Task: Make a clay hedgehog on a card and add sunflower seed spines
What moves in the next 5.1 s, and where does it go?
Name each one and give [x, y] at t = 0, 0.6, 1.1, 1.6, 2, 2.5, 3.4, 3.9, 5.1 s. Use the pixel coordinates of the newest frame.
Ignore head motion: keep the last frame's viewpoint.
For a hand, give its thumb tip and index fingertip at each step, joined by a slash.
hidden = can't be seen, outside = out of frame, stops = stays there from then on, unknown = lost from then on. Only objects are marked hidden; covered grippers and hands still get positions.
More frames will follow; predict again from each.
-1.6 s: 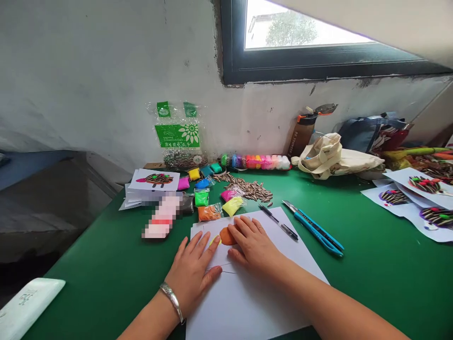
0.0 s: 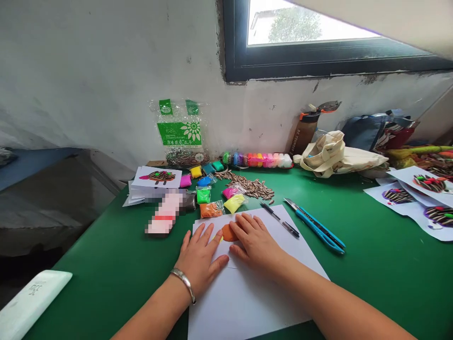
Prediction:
left hand: [225, 255]/[223, 233] [221, 252]/[221, 230] [218, 250]/[223, 242] [220, 251]/[225, 240] [221, 250]/[224, 235] [222, 251]/[222, 234] [213, 249]/[216, 239] [214, 252]/[218, 240] [215, 255]/[219, 240]

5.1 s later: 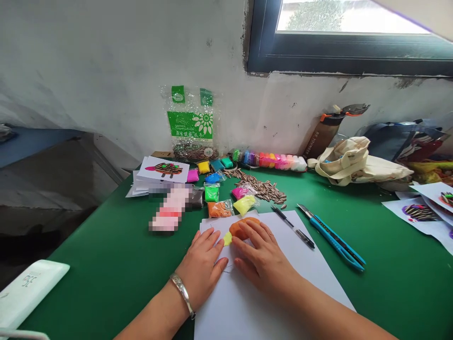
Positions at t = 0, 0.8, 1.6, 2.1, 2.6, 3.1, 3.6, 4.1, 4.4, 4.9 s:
left hand: [223, 258]/[227, 243] [222, 253]/[224, 237] [222, 257]/[228, 238] [222, 256]/[228, 238] [222, 257]/[227, 238] [222, 257]/[228, 237] [222, 256]/[228, 237] [221, 256]/[233, 238] [234, 260]/[239, 239] [240, 263]/[241, 236]
right hand: [238, 257]/[231, 241] [231, 250]/[225, 235] [234, 259]/[225, 244] [232, 264]/[227, 249] [233, 264]/[227, 245] [234, 259]/[230, 239] [235, 267]/[230, 244] [260, 235]/[253, 227] [250, 251]/[240, 238] [250, 259]/[240, 239]

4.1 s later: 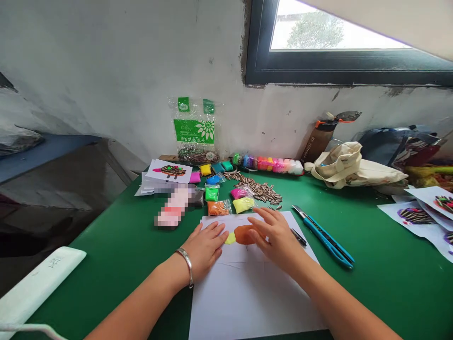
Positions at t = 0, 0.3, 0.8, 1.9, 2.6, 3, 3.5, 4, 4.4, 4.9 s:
left hand: [218, 250]/[230, 235] [229, 253]/[235, 235] [235, 256]/[237, 233] unknown
right hand: [253, 231]/[247, 223] [244, 245]/[236, 234] [244, 252]/[236, 234] [263, 240]/[255, 235] [261, 239]/[256, 242] [259, 238]/[254, 238] [283, 208]/[274, 207] [278, 208]/[274, 210] [277, 206]/[274, 211] [237, 230]/[237, 238]

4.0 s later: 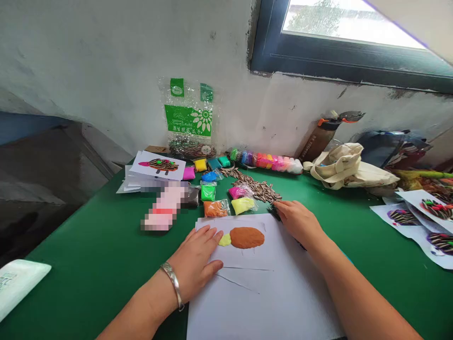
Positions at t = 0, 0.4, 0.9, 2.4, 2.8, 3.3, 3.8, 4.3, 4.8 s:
left hand: [218, 263]/[223, 236] [217, 265]/[226, 241] [216, 259]/[222, 240] [215, 260]/[223, 246] [192, 224]/[198, 213] [163, 215]/[173, 204] [206, 237]/[222, 229] [209, 244]/[224, 239] [206, 247]/[224, 243]
right hand: [279, 209]/[274, 211] [277, 207]/[274, 211] [239, 236]/[239, 245] [224, 247]/[223, 253] [238, 236]/[236, 246] [250, 226]/[243, 234] [242, 236]/[240, 247] [225, 246]/[223, 249] [226, 241]/[227, 246]

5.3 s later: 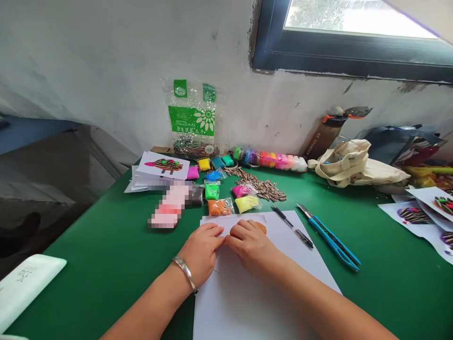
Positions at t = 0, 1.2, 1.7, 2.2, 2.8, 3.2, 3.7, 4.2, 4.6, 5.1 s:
left hand: [211, 245]/[229, 241] [216, 245]/[232, 237] [210, 255]/[232, 240] [209, 254]/[233, 236] [209, 250]/[232, 241] [209, 253]/[231, 243] [215, 255]/[231, 247] [223, 251]/[232, 243] [213, 224]/[215, 218] [203, 200]/[208, 196]
right hand: [230, 240]/[231, 244] [276, 234]/[272, 243] [279, 233]/[273, 239] [279, 231]/[274, 238] [279, 230]/[274, 236] [279, 231]/[274, 236] [279, 230]/[275, 236] [279, 230]/[274, 235] [278, 231]/[272, 233] [278, 231]/[271, 233]

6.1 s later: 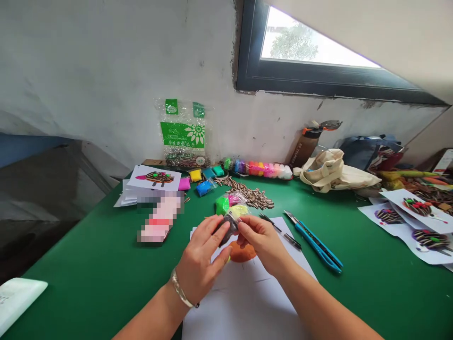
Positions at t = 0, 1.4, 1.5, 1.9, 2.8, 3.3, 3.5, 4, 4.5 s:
bag of black clay: [228, 228] [224, 236] [224, 236] [222, 235] [219, 231] [210, 215] [215, 212] [205, 211] [205, 211]
left hand: [225, 246]/[231, 224] [228, 247]/[227, 221] [228, 247]/[228, 221] [225, 245]/[226, 221] [223, 239]/[221, 219] [214, 219]/[211, 204] [216, 216]/[214, 199] [216, 233]/[221, 222] [222, 244]/[229, 240]
right hand: [236, 223]/[233, 230] [238, 239]/[235, 233] [239, 241]/[236, 234] [243, 239]/[238, 241] [243, 234]/[246, 237] [249, 219]/[246, 223] [249, 219]/[247, 220] [248, 222]/[246, 225] [246, 225]/[248, 235]

